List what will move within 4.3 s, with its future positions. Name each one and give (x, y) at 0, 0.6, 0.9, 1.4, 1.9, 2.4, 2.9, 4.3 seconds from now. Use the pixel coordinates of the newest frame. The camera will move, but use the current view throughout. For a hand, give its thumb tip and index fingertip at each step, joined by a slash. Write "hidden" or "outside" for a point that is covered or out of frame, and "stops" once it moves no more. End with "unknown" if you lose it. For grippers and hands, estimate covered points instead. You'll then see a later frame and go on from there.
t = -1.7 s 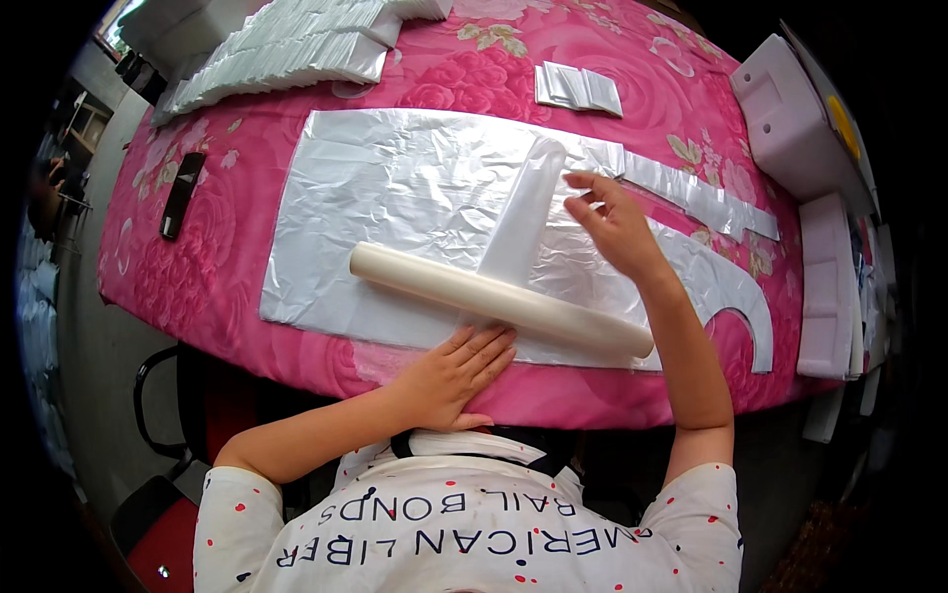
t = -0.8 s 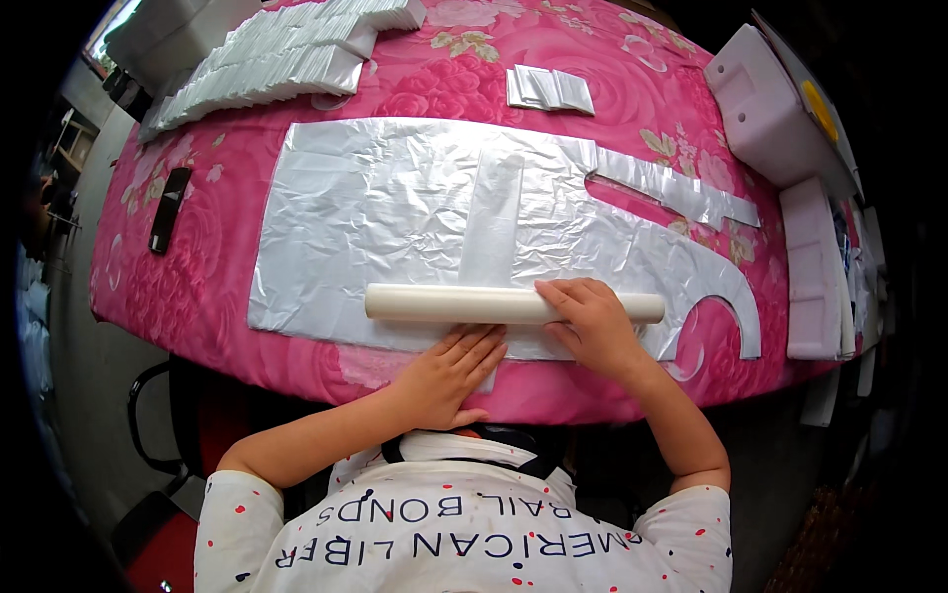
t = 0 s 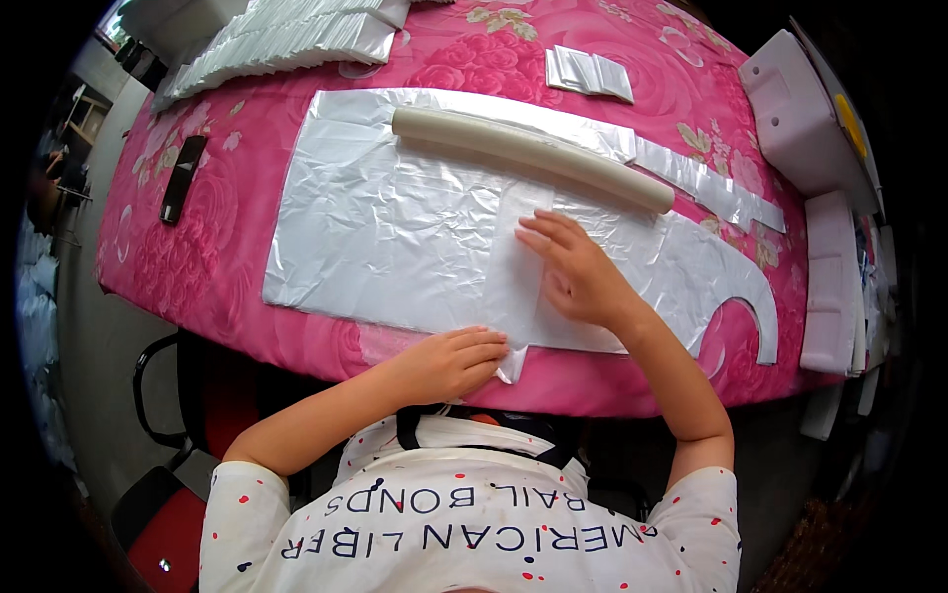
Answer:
thin white plastic apron: (517, 267) (515, 277) (532, 214) (525, 216) (524, 210) (509, 276) stops
left hand: (484, 379)/(495, 363) (481, 325)/(507, 273) (503, 262)/(496, 214) (529, 301)/(518, 233) (502, 263)/(513, 223) (476, 328)/(502, 302) (479, 327)/(504, 306) (489, 346)/(499, 333)
right hand: (556, 270)/(523, 234) (539, 299)/(527, 279) (540, 252)/(538, 264) (535, 258)/(541, 250) (549, 254)/(527, 220) (531, 312)/(517, 295) (539, 317)/(532, 309) (533, 336)/(528, 332)

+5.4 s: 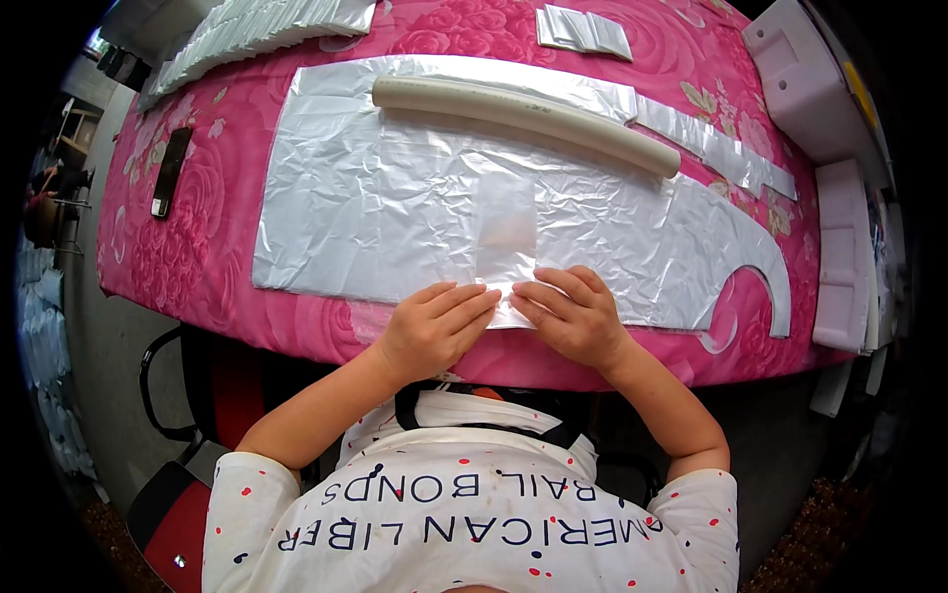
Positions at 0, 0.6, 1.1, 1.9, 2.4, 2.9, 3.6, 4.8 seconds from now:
thin white plastic apron: (507, 255) (506, 270) (505, 270) (480, 218) (475, 220) (475, 227) (424, 247) (455, 271)
left hand: (480, 321)/(490, 311) (474, 324)/(496, 296) (473, 314)/(495, 290) (481, 263)/(455, 189) (472, 262)/(442, 195) (485, 282)/(438, 196) (451, 300)/(404, 224) (437, 346)/(442, 329)
right hand: (530, 311)/(524, 301) (531, 303)/(517, 286) (535, 301)/(523, 282) (522, 227)/(505, 199) (526, 234)/(522, 223) (530, 233)/(528, 216) (419, 238)/(433, 176) (496, 310)/(468, 284)

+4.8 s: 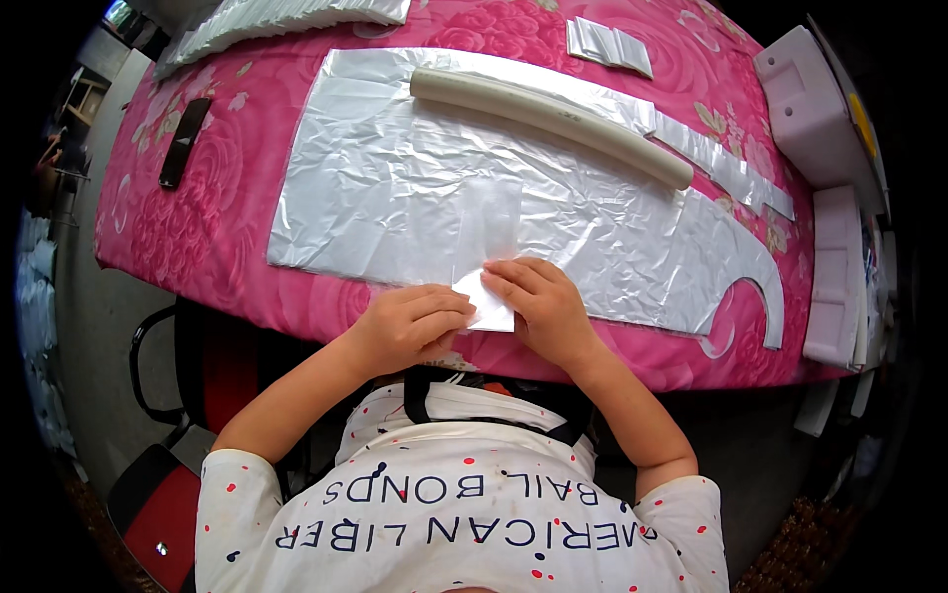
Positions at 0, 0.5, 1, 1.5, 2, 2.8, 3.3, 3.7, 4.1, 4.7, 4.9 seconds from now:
off-white plastic pipe: (555, 116) (555, 116) (555, 116) (555, 116) (555, 116) (555, 116) (548, 129) (569, 207) (597, 238) (605, 241) (605, 241)
thin white plastic apron: (486, 259) (488, 244) (501, 229) (505, 234) (402, 357) (640, 56) stops
thin white plastic apron: (496, 170) (496, 170) (496, 170) (496, 170) (496, 170) (496, 170) (496, 170) (496, 170) (611, 213) (621, 208) (517, 190)
left hand: (454, 335)/(462, 318) (462, 284)/(470, 235) (491, 250)/(486, 186) (522, 285)/(490, 188) (380, 362)/(413, 326) (451, 325)/(460, 278) (481, 312)/(494, 259) (583, 302)/(598, 232) (600, 340)/(616, 286) (606, 297)/(603, 277) (424, 217)/(424, 222)
right hand: (512, 303)/(489, 275) (516, 266)/(509, 259) (508, 231)/(517, 248) (526, 262)/(542, 253) (491, 335)/(488, 302) (649, 65)/(649, 53) (624, 196)/(629, 153) (628, 282)/(633, 243) (762, 285)/(767, 275) (598, 339)/(608, 312) (595, 353)/(614, 324)

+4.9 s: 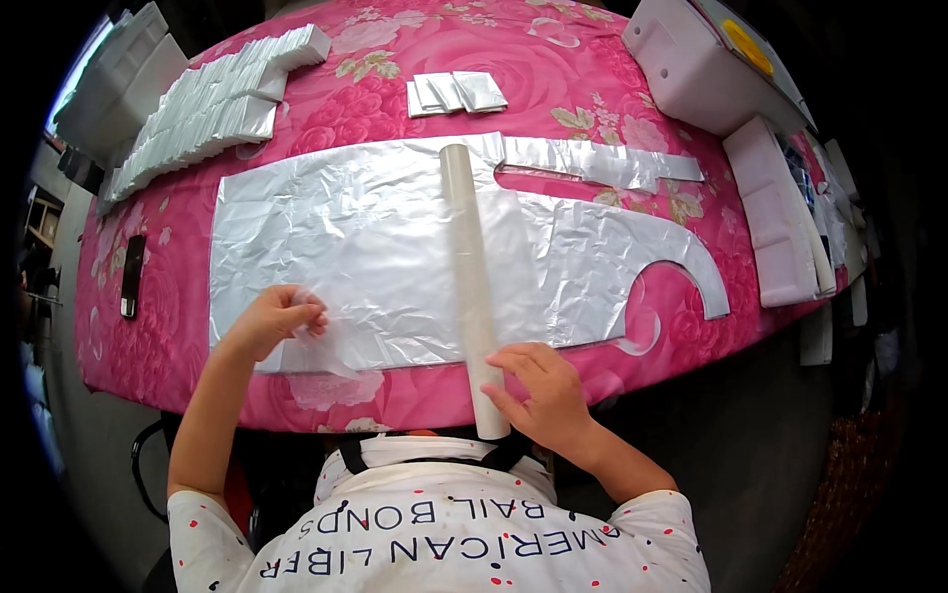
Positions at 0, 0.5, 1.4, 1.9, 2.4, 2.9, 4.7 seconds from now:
off-white plastic pipe: (472, 285) (477, 290) (477, 286) (477, 286) (477, 286) (483, 291) (261, 292)
thin white plastic apron: (400, 259) (386, 251) (415, 251) (408, 243) (375, 247) (464, 244) (269, 244)
left hand: (318, 309)/(322, 312) (408, 292)/(413, 249) (453, 309)/(455, 257) (457, 307)/(457, 256) (469, 309)/(467, 254) (412, 161)/(445, 174) (271, 422)/(311, 386)
right hand: (484, 392)/(495, 361) (481, 407)/(505, 402) (596, 135)/(585, 126) (601, 96)/(588, 81) (229, 290)/(232, 255) (499, 312)/(489, 272) (222, 263)/(238, 234)

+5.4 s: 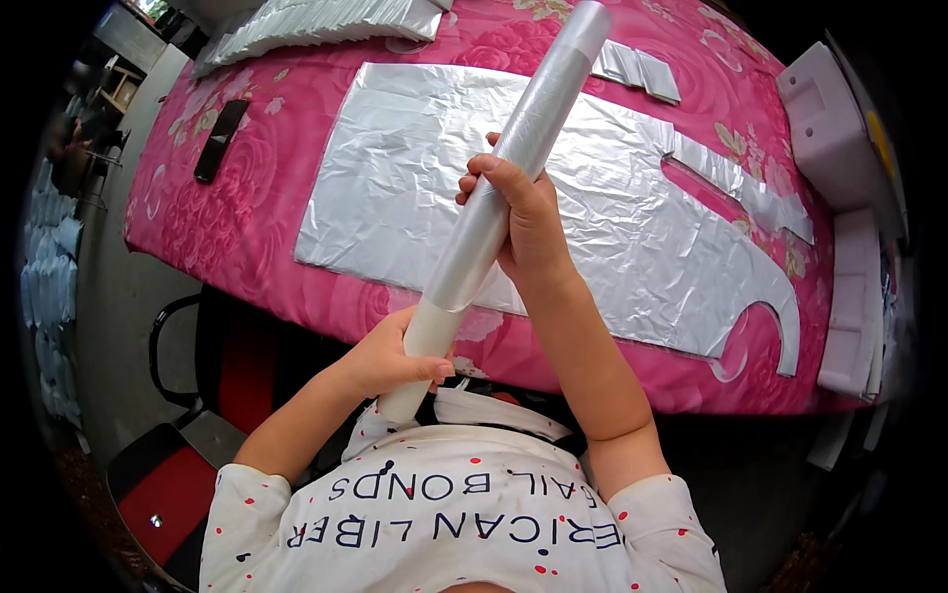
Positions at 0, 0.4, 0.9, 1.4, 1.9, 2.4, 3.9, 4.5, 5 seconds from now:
off-white plastic pipe: (483, 222) (465, 244) (438, 318) (450, 330) (495, 272) (519, 238) (570, 119) stops
thin white plastic apron: (515, 157) (504, 179) (489, 264) (592, 222) (563, 230) (571, 212) (545, 243) (550, 254) (559, 212)
left hand: (454, 371)/(460, 328) (439, 288)/(447, 301) (401, 352)/(420, 380) (381, 407)/(397, 399) (470, 286)/(488, 246) (517, 377)/(540, 305) (505, 369)/(526, 346) (499, 369)/(539, 265) (546, 259)/(530, 193)
right hand: (485, 158)/(491, 140) (460, 195)/(477, 179) (579, 169)/(573, 175) (671, 152)/(669, 159) (629, 145)/(630, 153) (620, 124)/(623, 126) (622, 159)/(609, 116) (569, 291)/(553, 262) (572, 234)/(575, 247)

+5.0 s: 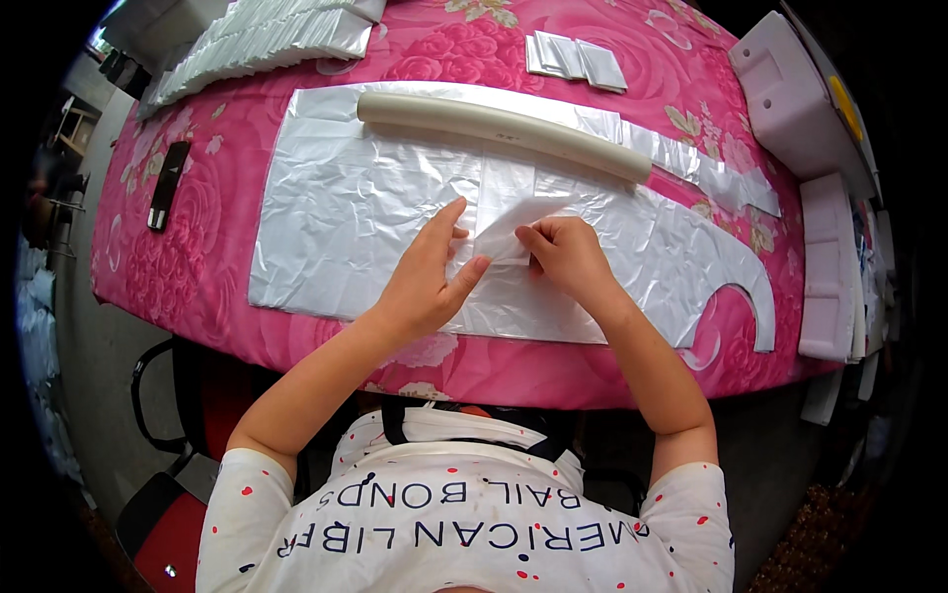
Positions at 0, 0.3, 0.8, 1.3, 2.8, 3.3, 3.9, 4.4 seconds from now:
thin white plastic apron: (505, 222) (509, 206) (505, 201) (497, 261) (500, 227) (369, 368) (499, 160) (616, 74)
left hand: (494, 276)/(472, 207) (510, 296)/(501, 227) (490, 263)/(498, 216) (472, 315)/(499, 278) (514, 273)/(481, 191) (356, 390)/(369, 388) (391, 371)/(391, 351) (392, 373)/(395, 355)
right hand: (522, 242)/(528, 254) (517, 225)/(525, 249) (526, 243)/(514, 204) (531, 282)/(506, 271) (543, 249)/(555, 233) (351, 338)/(355, 278) (533, 163)/(535, 153) (606, 87)/(623, 78)

